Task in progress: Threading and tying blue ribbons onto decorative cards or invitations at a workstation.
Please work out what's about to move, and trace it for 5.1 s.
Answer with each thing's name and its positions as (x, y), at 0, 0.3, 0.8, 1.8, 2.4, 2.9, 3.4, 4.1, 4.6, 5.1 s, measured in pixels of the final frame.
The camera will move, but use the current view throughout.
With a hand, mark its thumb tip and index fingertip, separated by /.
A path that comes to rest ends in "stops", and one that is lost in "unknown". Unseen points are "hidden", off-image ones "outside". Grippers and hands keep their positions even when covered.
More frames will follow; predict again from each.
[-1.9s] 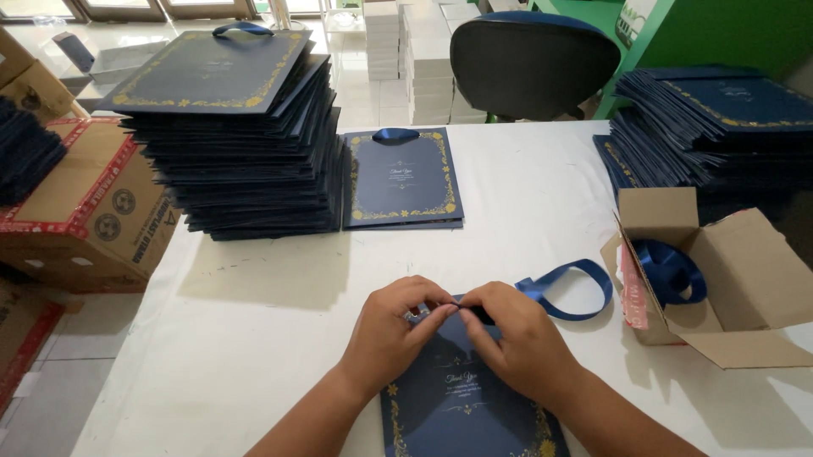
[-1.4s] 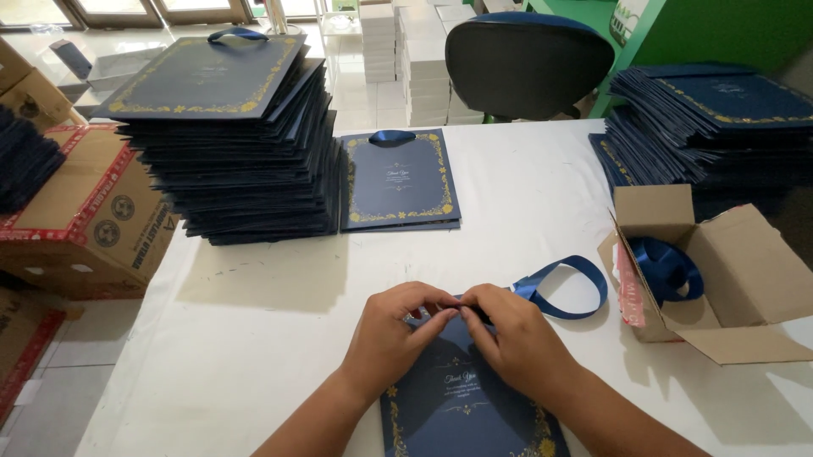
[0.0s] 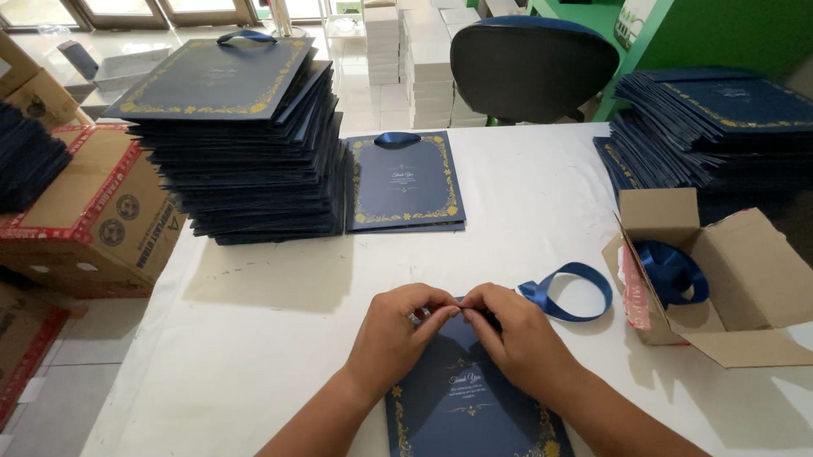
navy gold-bordered Thank You paper bag: (467, 386) (467, 386) (467, 386) (467, 386) (467, 386) (467, 386) (469, 386) (448, 384) (462, 424) (469, 432)
blue satin ribbon: (554, 273) (552, 273) (542, 273) (546, 270) (544, 268) stops
left hand: (456, 309)/(459, 305) (456, 311)/(460, 306) (456, 309)/(458, 310) (442, 318)/(455, 321) (453, 311)/(451, 324) (453, 310)/(454, 323) (470, 329)/(469, 298) (436, 297)/(431, 292) (437, 331)/(445, 335) (440, 331)/(448, 336)
right hand: (467, 313)/(463, 311) (468, 313)/(464, 312) (471, 313)/(464, 311) (460, 310)/(460, 326) (463, 313)/(461, 317) (461, 320)/(461, 320) (475, 304)/(472, 300) (466, 320)/(465, 318) (463, 338)/(470, 340) (460, 337)/(468, 339)

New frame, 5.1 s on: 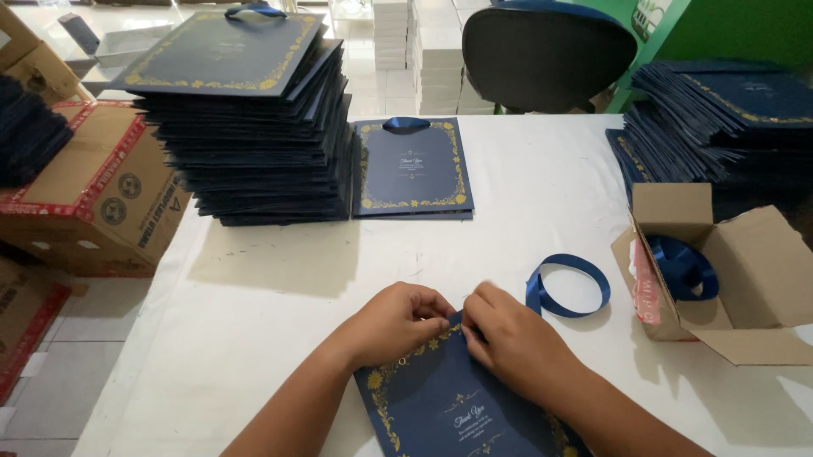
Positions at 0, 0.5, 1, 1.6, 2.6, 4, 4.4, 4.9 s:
blue satin ribbon: (549, 260) (543, 256) (542, 259) (481, 341) (428, 294) (480, 315) (465, 311) (476, 315)
left hand: (447, 322)/(455, 326) (442, 323)/(461, 326) (445, 326)/(456, 335) (401, 255)/(387, 219) (419, 255)/(431, 254) (462, 288)/(461, 286) (473, 300)/(472, 286) (464, 287)/(460, 280)
right hand: (467, 328)/(475, 330) (463, 330)/(469, 331) (460, 335)/(468, 338) (474, 309)/(472, 294) (450, 326)/(462, 262) (502, 293)/(498, 278) (477, 317)/(477, 272) (462, 325)/(470, 286)

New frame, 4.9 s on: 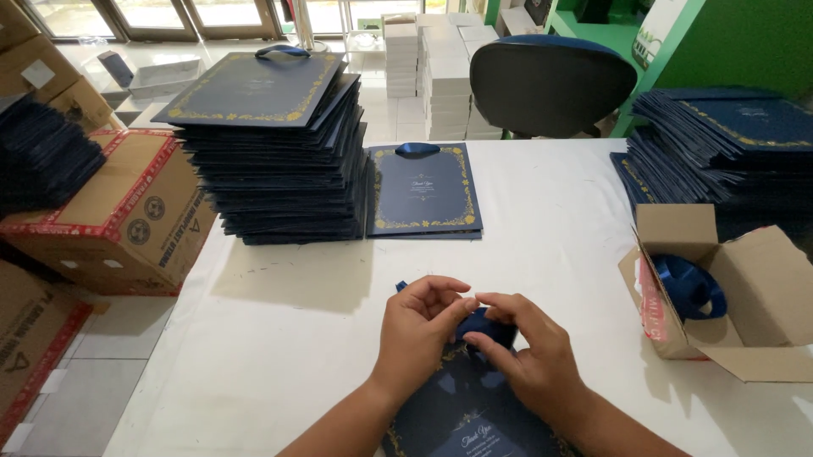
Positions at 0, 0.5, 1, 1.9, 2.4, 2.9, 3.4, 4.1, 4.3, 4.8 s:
blue satin ribbon: (485, 326) (484, 329) (485, 332) (481, 341) stops
left hand: (473, 300)/(469, 293) (459, 292)/(471, 282) (476, 309)/(481, 300) (466, 319)/(479, 321) (467, 325)/(483, 327) (466, 332)/(479, 335) (465, 318)/(478, 315) (471, 309)/(473, 326) (471, 310)/(473, 327) (427, 372)/(401, 364)
right hand: (472, 336)/(479, 299) (498, 308)/(488, 306) (489, 314)/(487, 315) (495, 325)/(486, 321) (496, 325)/(485, 327) (483, 317)/(485, 338) (485, 314)/(484, 327) (479, 323)/(474, 318) (480, 323)/(475, 318) (489, 317)/(484, 314)

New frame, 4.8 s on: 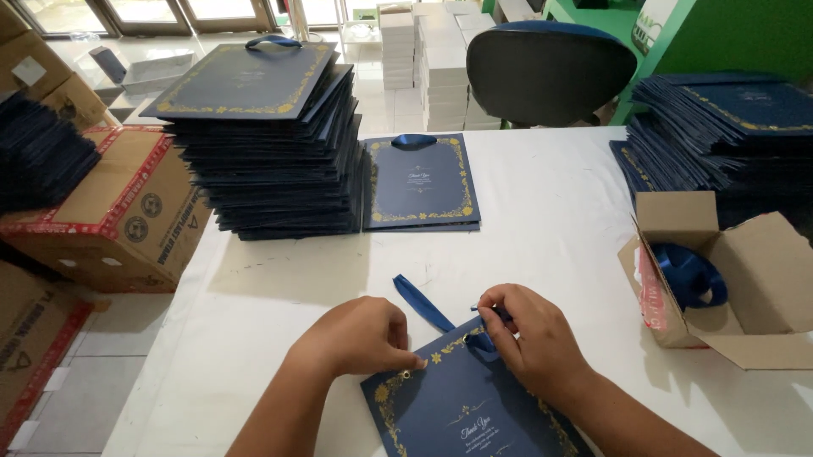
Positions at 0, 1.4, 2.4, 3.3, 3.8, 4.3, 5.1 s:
navy gold-bordered Thank You paper bag: (478, 438) (513, 415) (515, 415) (520, 418) (521, 418) (520, 413) (475, 453)
blue satin ribbon: (480, 340) (525, 322) (529, 325) (539, 321) (537, 322) (536, 329) (492, 357)
left hand: (424, 368)/(398, 360) (454, 334)/(444, 357) (448, 338)/(446, 357) (447, 356)/(460, 354) (447, 356)/(458, 352) (443, 345)/(444, 325) (408, 285)/(390, 300)
right hand: (487, 311)/(481, 309) (465, 369)/(471, 371) (460, 366)/(467, 369) (465, 370)/(472, 373) (463, 371)/(473, 372) (449, 391)/(462, 363) (534, 269)/(531, 279)

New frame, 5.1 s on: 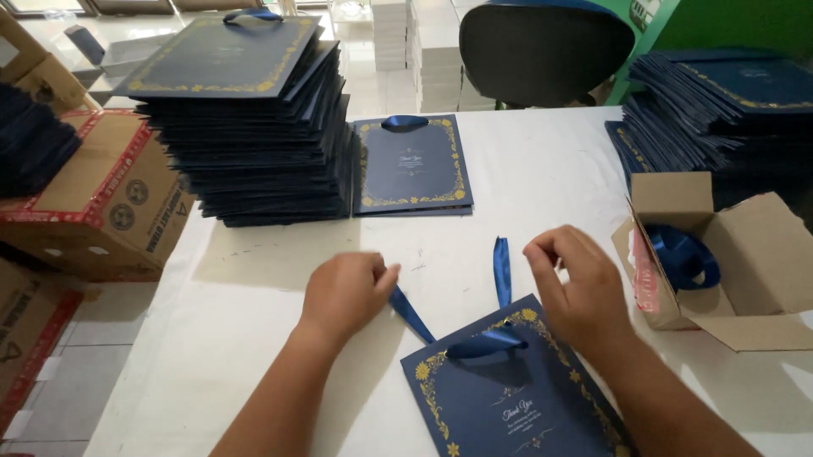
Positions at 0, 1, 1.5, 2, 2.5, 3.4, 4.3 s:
blue satin ribbon: (485, 343) (460, 353) (460, 352) (456, 358) (458, 355) (442, 348) (447, 345)
left hand: (399, 271)/(381, 286) (407, 280)/(402, 285) (415, 301)/(403, 313) (415, 290)/(403, 299) (417, 251)/(418, 242) (431, 266)/(436, 262) (448, 276)/(456, 271)
right hand: (528, 253)/(525, 264) (497, 271)/(505, 278) (493, 303)/(500, 311) (483, 293)/(489, 280) (482, 268)/(480, 270) (448, 281)/(448, 284) (461, 264)/(457, 258)

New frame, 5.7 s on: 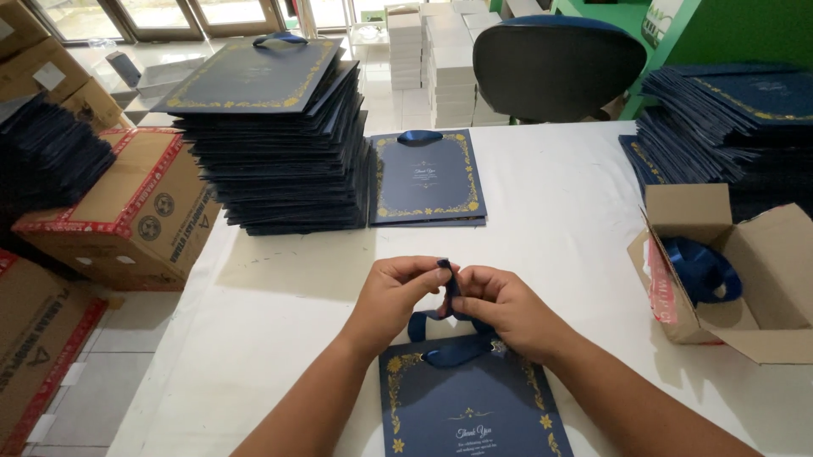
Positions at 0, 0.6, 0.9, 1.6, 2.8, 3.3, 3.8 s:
navy gold-bordered Thank You paper bag: (474, 439) (474, 439) (474, 439) (474, 439) (469, 380) (444, 386) (449, 389)
blue satin ribbon: (456, 352) (446, 353) (446, 354) (436, 344) (451, 292) (436, 295) (446, 282)
left hand: (449, 273)/(456, 263) (428, 253)/(439, 249) (423, 250)/(436, 245) (406, 240)/(412, 240) (441, 289)/(444, 228) (439, 304)/(449, 231) (446, 290)/(447, 220)
right hand: (444, 300)/(446, 299) (439, 307)/(456, 300) (453, 296)/(450, 294) (451, 302)/(445, 309) (462, 282)/(465, 302) (454, 300)/(453, 305) (455, 291)/(457, 299)

